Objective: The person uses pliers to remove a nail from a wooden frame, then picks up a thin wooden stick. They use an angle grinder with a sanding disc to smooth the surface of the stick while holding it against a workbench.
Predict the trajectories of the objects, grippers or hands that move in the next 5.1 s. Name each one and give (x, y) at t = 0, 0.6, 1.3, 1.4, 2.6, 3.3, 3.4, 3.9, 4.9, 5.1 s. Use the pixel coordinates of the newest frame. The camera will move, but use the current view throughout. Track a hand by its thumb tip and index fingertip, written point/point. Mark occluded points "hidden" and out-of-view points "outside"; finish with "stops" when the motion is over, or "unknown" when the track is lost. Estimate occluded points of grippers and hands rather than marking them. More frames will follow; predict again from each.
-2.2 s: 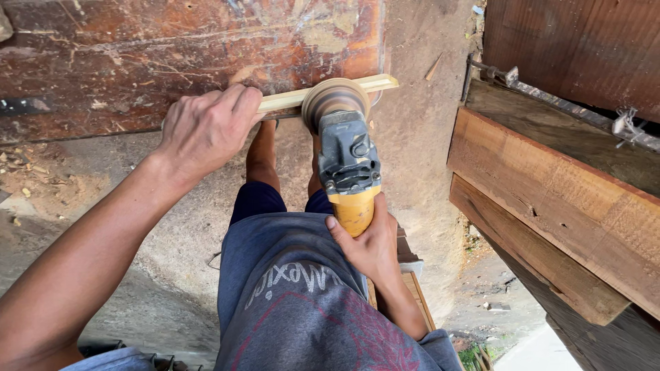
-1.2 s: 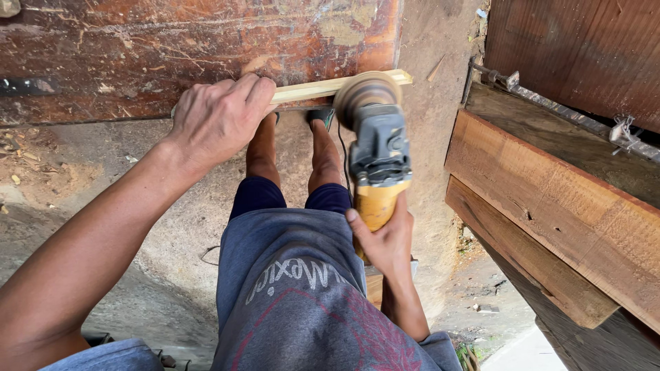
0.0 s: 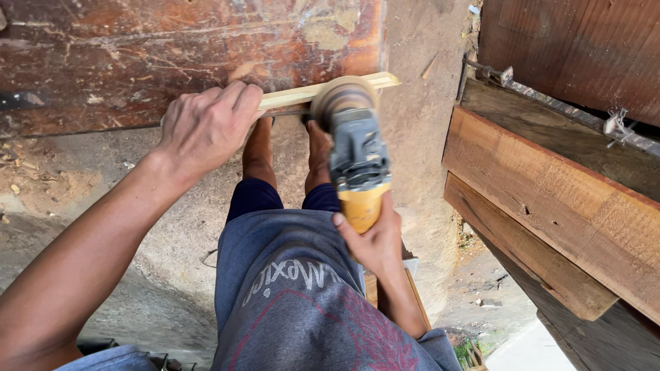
yellow angle grinder with sanding disc: (359, 163) (365, 161) (368, 155) (368, 155) (425, 172) (379, 171) (364, 176) (381, 174) (351, 175) (410, 170)
left hand: (256, 98)/(242, 104) (258, 99)/(242, 103) (258, 100)/(241, 99) (256, 102)/(241, 98) (255, 118)/(257, 104) (253, 120)/(238, 116) (256, 121)/(241, 116) (254, 120)/(238, 121) stops
right hand: (335, 214)/(366, 185) (346, 212)/(378, 180) (346, 208)/(375, 183) (348, 208)/(379, 180) (385, 217)/(407, 197) (348, 219)/(374, 191) (339, 223)/(364, 193) (348, 220)/(377, 194) (334, 225)/(362, 196) (372, 216)/(397, 196)

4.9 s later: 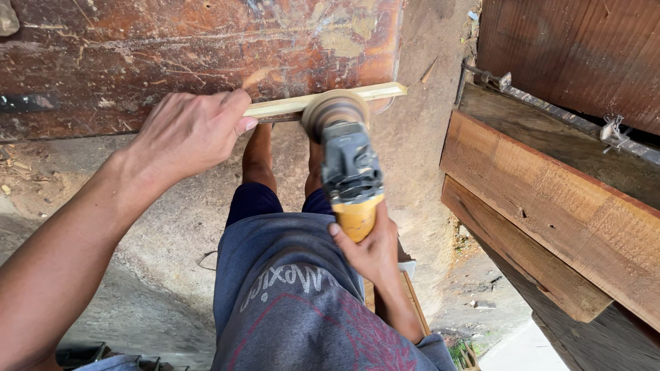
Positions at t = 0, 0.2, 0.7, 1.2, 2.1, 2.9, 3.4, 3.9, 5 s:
yellow angle grinder with sanding disc: (351, 174) (409, 169) (364, 174) (359, 168) (379, 163) (370, 159) (352, 155) (339, 157) (401, 179)
thin pale wooden stick: (285, 105) (284, 105) (288, 101) (282, 99) (276, 99) (270, 97) stops
left hand: (246, 116)/(230, 120) (249, 115)/(233, 118) (258, 121)/(241, 107) (250, 116)/(231, 110) (242, 114)/(221, 118) (234, 113)/(212, 115) (232, 109)/(208, 110) (233, 110)/(208, 110) (225, 120)/(229, 97)
right hand: (334, 224)/(362, 195) (372, 215)/(396, 195) (336, 220)/(362, 191) (336, 216)/(363, 189) (348, 210)/(378, 185) (345, 210)/(373, 189) (338, 210)/(367, 184) (331, 212)/(358, 189) (362, 225)/(384, 200)

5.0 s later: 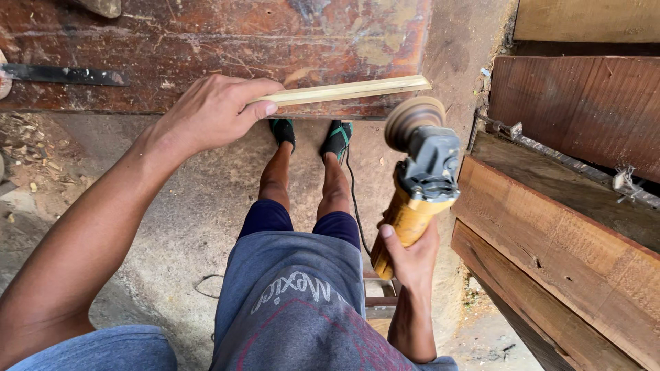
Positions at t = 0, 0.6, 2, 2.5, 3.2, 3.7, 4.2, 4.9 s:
yellow angle grinder with sanding disc: (424, 185) (362, 172) (377, 173) (384, 173) (404, 169) (390, 166) (372, 163) (401, 163)
thin pale wooden stick: (315, 95) (313, 100) (313, 103) (314, 101) (312, 103) (307, 101) (302, 99) (301, 103)
left hand: (274, 108)/(279, 91) (277, 111)/(269, 109) (274, 117)/(263, 113) (269, 113)/(262, 106) (268, 114)/(259, 109) (262, 112)/(252, 110) (257, 109)/(246, 104) (255, 114)/(245, 105)
right hand: (383, 226)/(405, 207) (336, 219)/(362, 197) (346, 214)/(374, 192) (352, 213)/(380, 193) (370, 208)/(396, 190) (365, 206)/(393, 188) (355, 207)/(384, 186) (374, 202)/(400, 184)

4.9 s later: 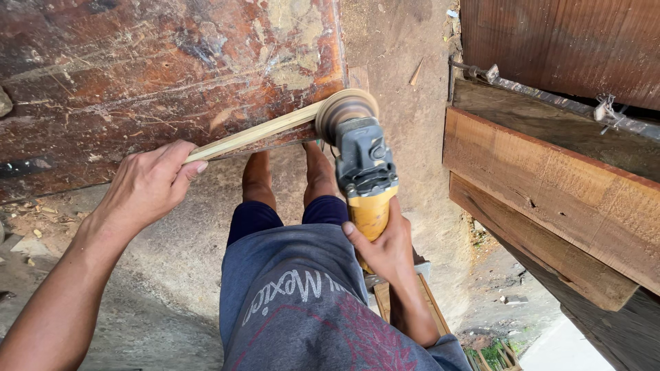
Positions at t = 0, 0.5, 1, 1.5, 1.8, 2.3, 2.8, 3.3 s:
yellow angle grinder with sanding disc: (365, 175) (459, 173) (455, 185) (453, 184) (452, 184) (450, 191) (445, 198) (429, 202)
thin pale wooden stick: (247, 136) (248, 130) (246, 121) (244, 114) (246, 108) (219, 87) (271, 42) (258, 50)
left hand: (202, 163)/(189, 157) (200, 156)/(193, 153) (199, 148)/(185, 142) (201, 150)/(202, 134) (200, 147)/(201, 129) (171, 66)/(178, 64) outside (270, 54)/(285, 17)
right hand: (344, 224)/(369, 196) (418, 211)/(427, 195) (427, 219)/(434, 203) (424, 218)/(432, 202) (423, 219)/(430, 204) (422, 223)/(427, 205) (419, 227)/(426, 210) (399, 233)/(411, 209)

